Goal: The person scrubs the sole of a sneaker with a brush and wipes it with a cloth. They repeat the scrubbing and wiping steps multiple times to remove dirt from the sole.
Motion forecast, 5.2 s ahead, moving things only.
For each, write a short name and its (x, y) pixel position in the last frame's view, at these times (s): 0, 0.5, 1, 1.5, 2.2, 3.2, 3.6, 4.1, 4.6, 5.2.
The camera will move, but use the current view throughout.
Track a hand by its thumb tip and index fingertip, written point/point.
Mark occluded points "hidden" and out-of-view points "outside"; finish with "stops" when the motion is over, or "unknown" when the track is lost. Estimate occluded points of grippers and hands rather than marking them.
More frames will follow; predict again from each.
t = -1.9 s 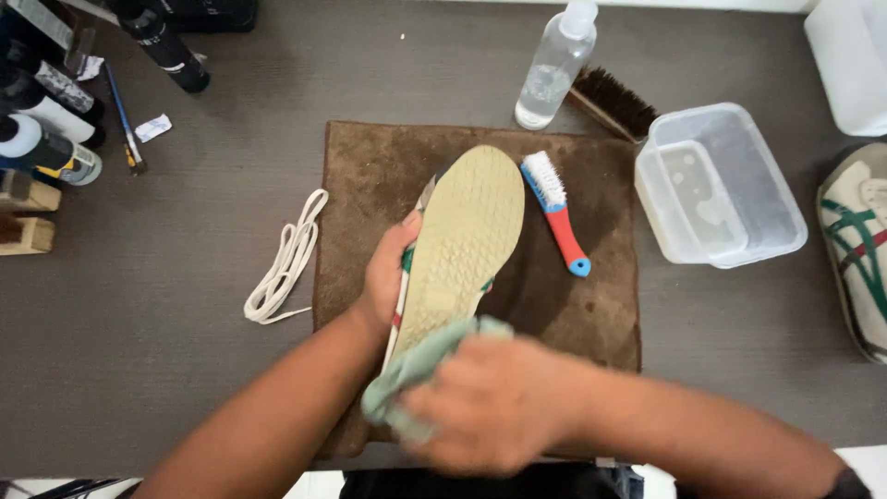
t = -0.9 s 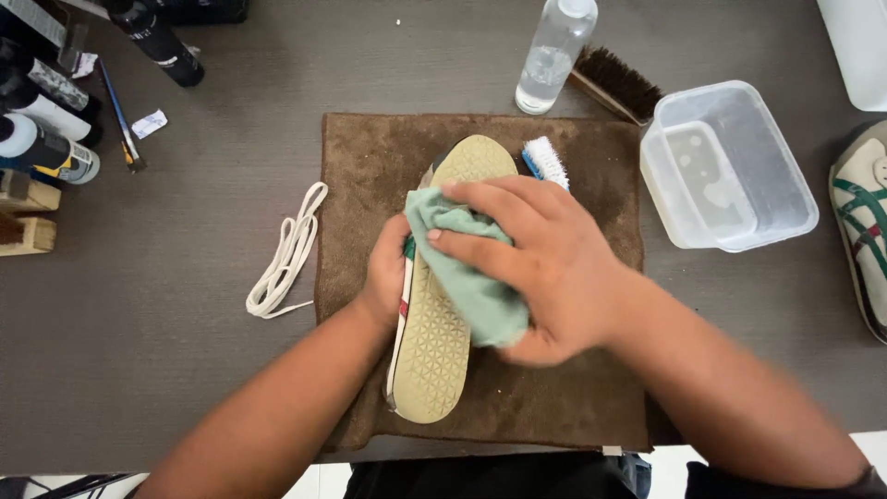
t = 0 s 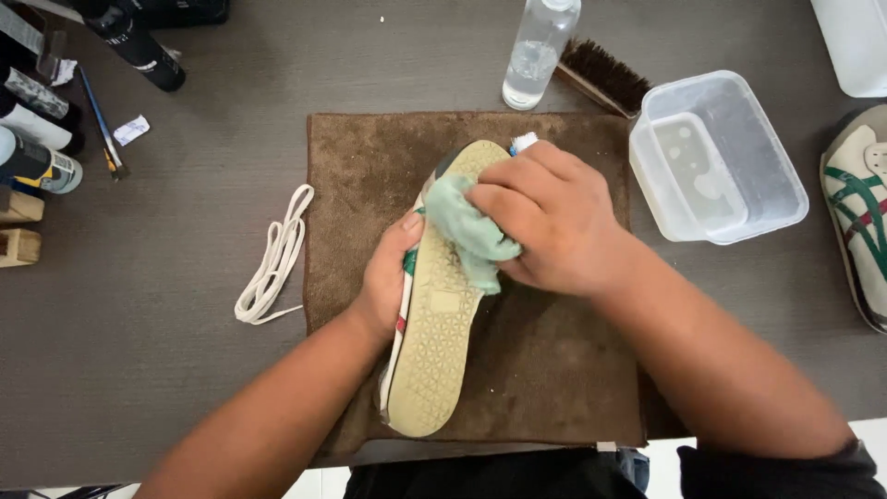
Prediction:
white sneaker with tan sole and green-red stripes: (443, 288) (444, 295) (446, 250) (450, 294) (414, 292) (466, 316) (451, 299) (443, 274) (433, 270) (446, 274)
light green cloth: (468, 229) (466, 233) (424, 358) (496, 179) (446, 246) (537, 153) (434, 279) (458, 296) (438, 297) (405, 355)
left hand: (424, 223)/(450, 217) (426, 226)/(458, 212) (401, 217)/(441, 202) (421, 228)/(464, 203) (394, 208)/(448, 204) (441, 254)/(489, 243) (424, 238)/(472, 219) (401, 227)/(445, 236) (397, 218)/(424, 221) (410, 224)/(454, 194)
right hand: (467, 249)/(466, 215) (496, 212)/(504, 234) (454, 460)/(391, 397) (487, 214)/(489, 195) (462, 277)/(463, 267) (524, 190)/(527, 162) (459, 302)/(481, 292) (444, 337)/(433, 328) (436, 349)/(422, 330) (414, 375)/(434, 385)

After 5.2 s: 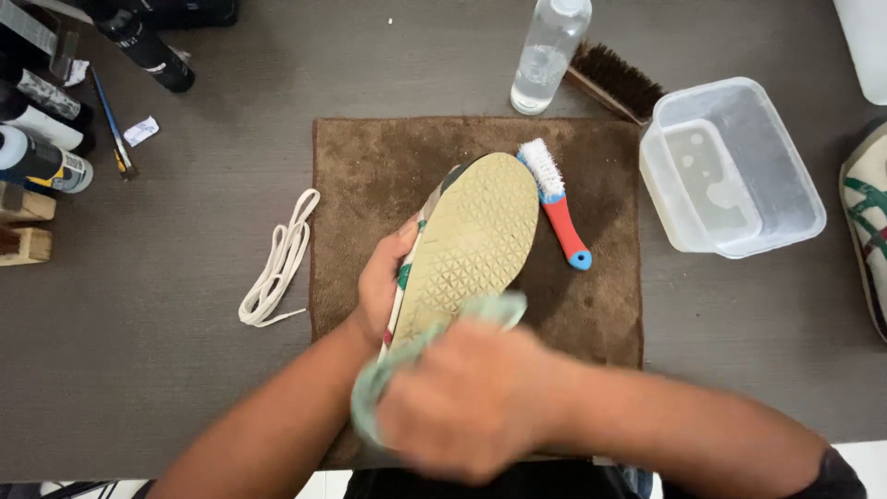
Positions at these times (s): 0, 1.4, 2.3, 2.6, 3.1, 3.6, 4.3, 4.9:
white sneaker with tan sole and green-red stripes: (452, 280) (445, 286) (406, 238) (402, 245) (400, 262) (392, 238) (354, 221) (422, 274)
light green cloth: (409, 363) (427, 428) (594, 389) (572, 380) (396, 246) (498, 184) (429, 172) (457, 129)
left hand: (417, 228)/(462, 198) (410, 226)/(440, 224) (358, 170)/(430, 163) (347, 172)/(435, 168) (363, 179)/(429, 166) (341, 174)/(433, 174) (280, 161)/(351, 124) (373, 176)/(450, 183)
right hand: (417, 383)/(437, 394) (462, 485)/(430, 450) (574, 345)/(577, 379) (560, 353)/(551, 363) (423, 263)/(378, 250) (492, 196)/(487, 155) (421, 194)/(420, 158) (566, 251)/(586, 215)

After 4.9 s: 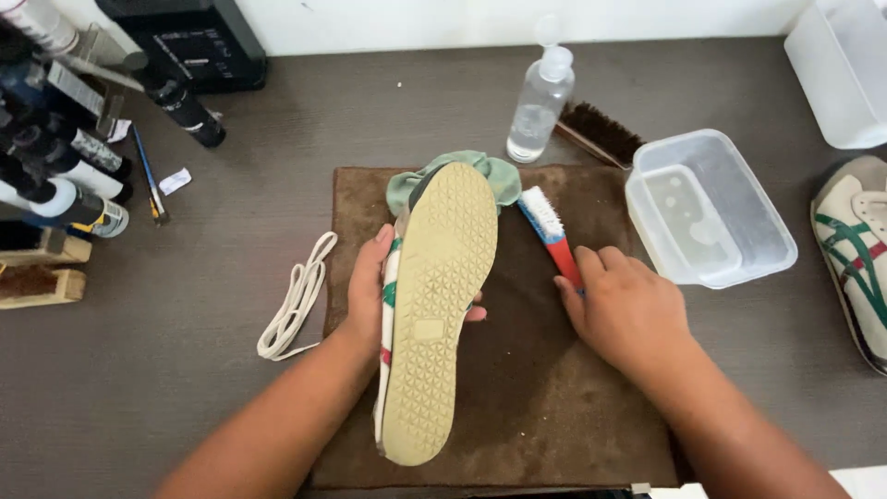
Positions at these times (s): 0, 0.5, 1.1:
white sneaker with tan sole and green-red stripes: (434, 308) (437, 340) (444, 343)
red and blue scrub brush with white bristles: (553, 241) (574, 248) (567, 245)
left hand: (393, 220)/(460, 226) (398, 261)/(488, 259) (404, 268)/(488, 272)

